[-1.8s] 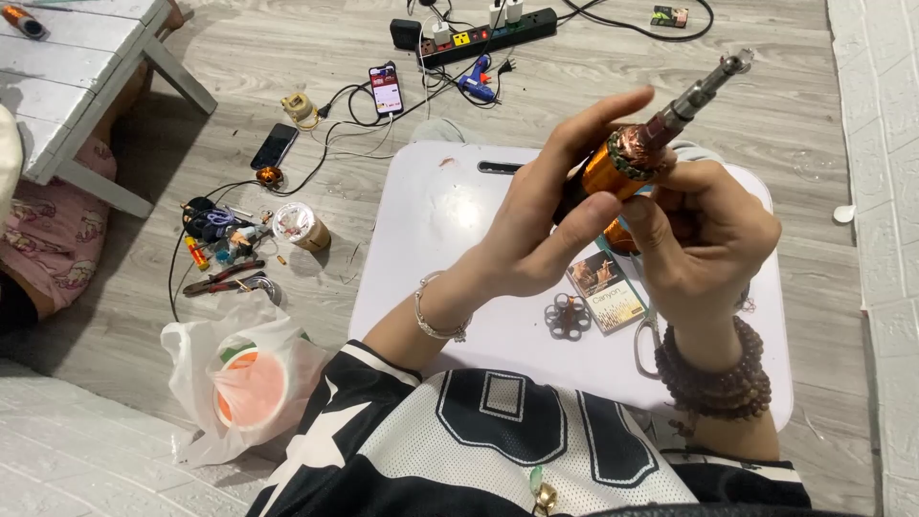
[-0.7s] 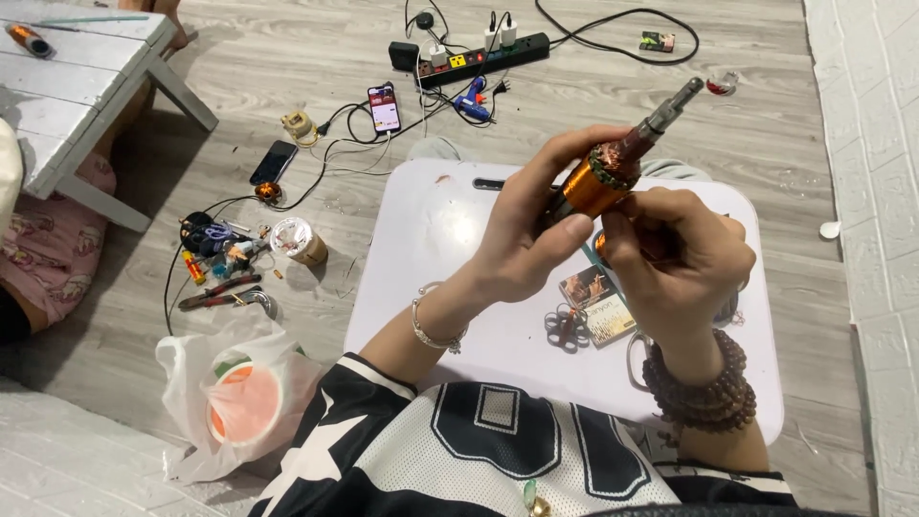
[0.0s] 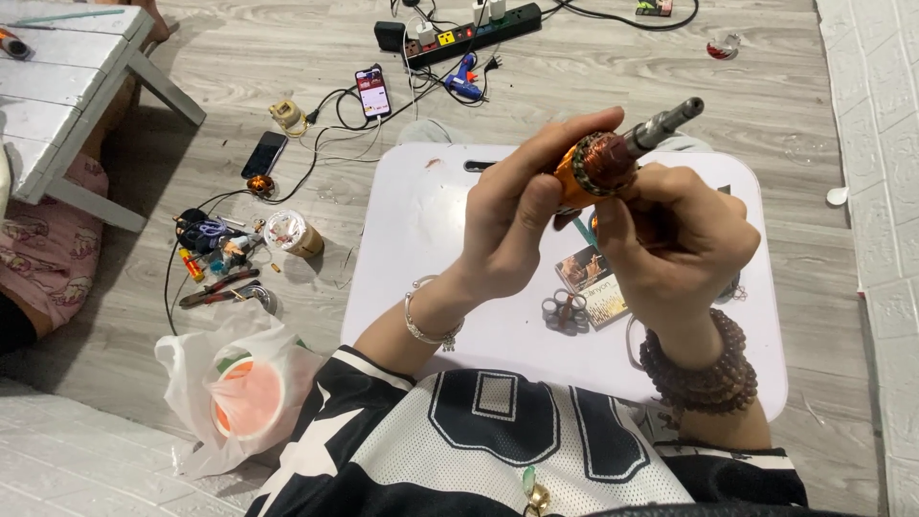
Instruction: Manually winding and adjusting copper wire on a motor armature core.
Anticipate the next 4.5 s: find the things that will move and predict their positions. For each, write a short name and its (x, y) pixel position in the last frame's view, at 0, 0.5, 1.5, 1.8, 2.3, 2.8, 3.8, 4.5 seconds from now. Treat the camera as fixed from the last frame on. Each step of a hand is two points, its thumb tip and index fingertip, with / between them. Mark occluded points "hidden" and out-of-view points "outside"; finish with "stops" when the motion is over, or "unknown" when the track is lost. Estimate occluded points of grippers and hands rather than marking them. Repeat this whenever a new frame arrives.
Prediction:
copper-wound motor armature: (602, 164) (600, 154) (598, 155) (605, 157) (605, 157) (597, 151) (591, 144) (590, 154)
left hand: (556, 183)/(604, 120) (583, 188)/(612, 121) (584, 216)/(610, 111) (577, 227)/(616, 128) (580, 208)/(616, 128) (596, 198)/(607, 118) (596, 178)/(603, 125) (580, 189)/(598, 126)

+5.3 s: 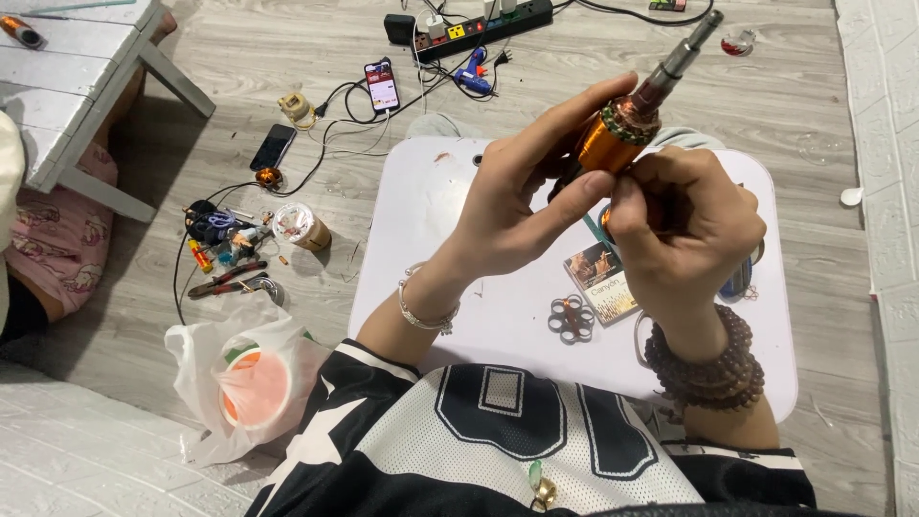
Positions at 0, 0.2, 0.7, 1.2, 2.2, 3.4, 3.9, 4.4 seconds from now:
flower-shaped wire bobbin: (572, 319) (573, 320) (576, 320) (574, 319) (572, 312) (579, 306) (581, 294) (578, 296)
left hand: (610, 188)/(620, 85) (606, 188)/(618, 89) (582, 166)/(622, 92) (582, 177)/(625, 103) (585, 185)/(620, 102) (604, 172)/(629, 122) (583, 180)/(626, 104) (586, 179)/(626, 109)
right hand: (624, 186)/(636, 177) (620, 189)/(632, 179) (619, 197)/(631, 181) (616, 193)/(633, 174) (611, 189)/(618, 183) (612, 197)/(618, 173) (617, 188)/(625, 189) (619, 195)/(626, 195)

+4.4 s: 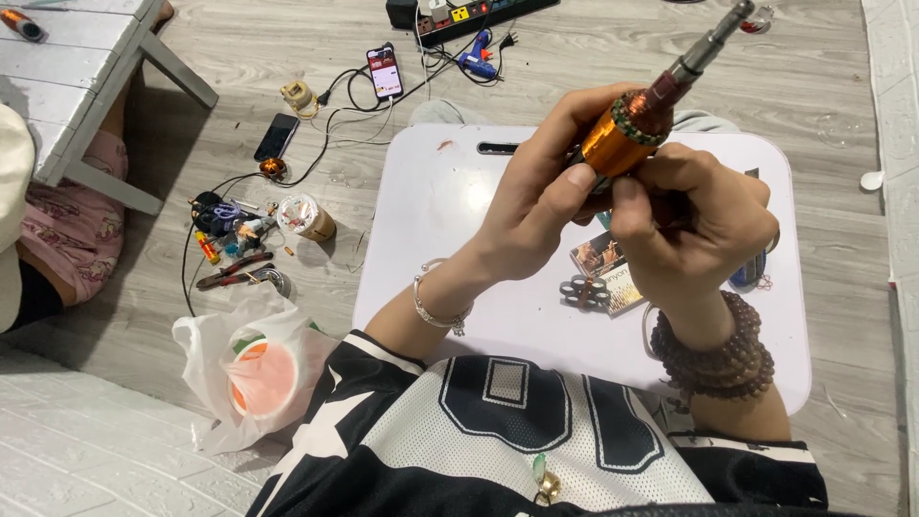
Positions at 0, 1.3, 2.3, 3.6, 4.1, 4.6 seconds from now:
copper-wound motor armature: (629, 131) (613, 144) (616, 137) (612, 169) (605, 143) (615, 147)
flower-shaped wire bobbin: (584, 293) (560, 297) (561, 296) (561, 282) stops
left hand: (590, 171)/(633, 95) (604, 195)/(625, 99) (604, 176)/(630, 110) (624, 231)/(644, 141) (603, 187)/(614, 102) (592, 175)/(624, 101)
right hand: (627, 187)/(634, 186) (608, 191)/(621, 181) (612, 181)/(625, 185) (614, 181)/(633, 169) (635, 171)/(653, 180) (621, 177)/(641, 163)

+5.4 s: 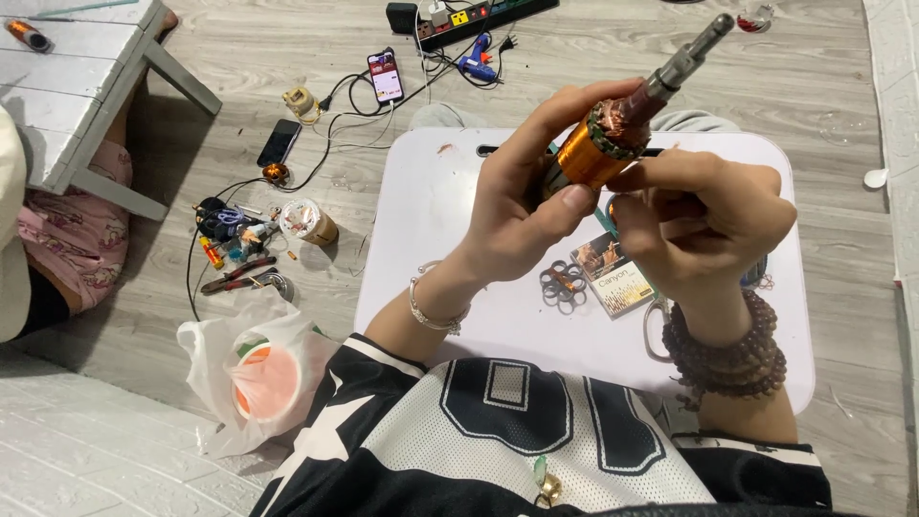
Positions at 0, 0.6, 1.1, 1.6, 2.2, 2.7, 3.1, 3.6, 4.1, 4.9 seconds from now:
copper-wound motor armature: (606, 142) (618, 135) (611, 129) (607, 129) (610, 121) (603, 125) (610, 123) (617, 126) (621, 128) (619, 134)
flower-shaped wire bobbin: (563, 283) (563, 282) (564, 281) (565, 282) (563, 283) (562, 282) (562, 284) (564, 281) (570, 274) (577, 262)
left hand: (594, 195)/(619, 92) (593, 185)/(623, 85) (583, 179)/(615, 72) (586, 171)/(609, 77) (596, 151)/(616, 82) (563, 130)/(607, 84) (604, 166)/(618, 80) (598, 160)/(625, 83) (577, 132)/(628, 86) (578, 175)/(621, 93)
right hand: (622, 205)/(632, 176) (616, 190)/(632, 180) (615, 178)/(622, 165) (609, 180)/(619, 168) (605, 173)/(616, 165) (602, 178)/(611, 162) (612, 177)/(618, 162) (614, 161)/(629, 154) (609, 182)/(626, 160) (621, 185)/(640, 166)

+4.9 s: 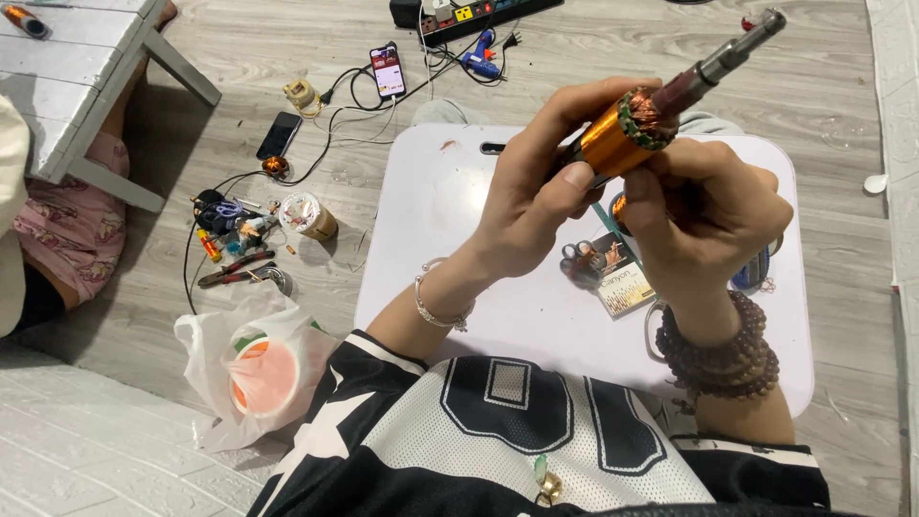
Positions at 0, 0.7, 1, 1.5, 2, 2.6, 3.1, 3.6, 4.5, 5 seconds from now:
flower-shaped wire bobbin: (582, 261) (557, 293) (556, 294) (556, 295) (557, 293) stops
left hand: (585, 173)/(630, 91) (596, 195)/(627, 96) (593, 194)/(617, 99) (580, 186)/(628, 94) (589, 188)/(629, 105) (593, 202)/(626, 103) (593, 192)/(628, 100) (599, 163)/(634, 96) (586, 182)/(636, 109) (592, 194)/(633, 109)
right hand: (626, 184)/(647, 165) (629, 182)/(641, 167) (621, 187)/(634, 173) (626, 185)/(640, 174) (625, 194)/(645, 170) (623, 192)/(634, 175) (612, 191)/(624, 177) (620, 186)/(638, 168) (623, 193)/(640, 180) (619, 195)/(636, 182)

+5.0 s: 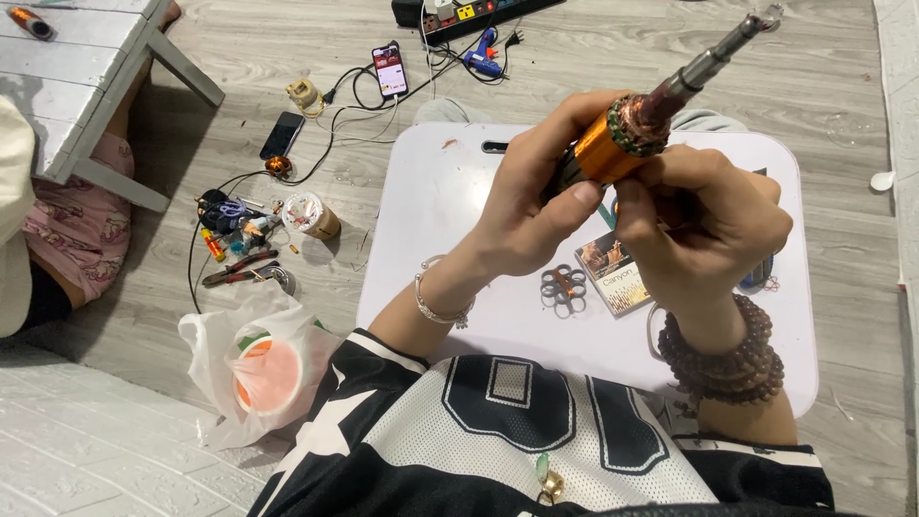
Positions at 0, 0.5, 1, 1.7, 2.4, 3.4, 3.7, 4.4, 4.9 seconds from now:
copper-wound motor armature: (623, 138) (620, 137) (626, 136) (625, 133) (627, 137) (635, 127) (640, 126) (634, 127) (629, 134)
left hand: (593, 193)/(636, 107) (594, 192)/(632, 110) (601, 194)/(634, 108) (596, 168)/(645, 105) (597, 191)/(639, 105) (603, 170)/(637, 100) (605, 157)/(645, 85) (597, 181)/(628, 93) (613, 178)/(643, 104)
right hand: (621, 194)/(638, 180) (621, 191)/(635, 177) (626, 193)/(641, 174) (621, 189)/(638, 174) (627, 172)/(641, 154) (636, 175)/(650, 160) (635, 177)/(650, 171) (635, 183)/(644, 161) (630, 171)/(644, 153)

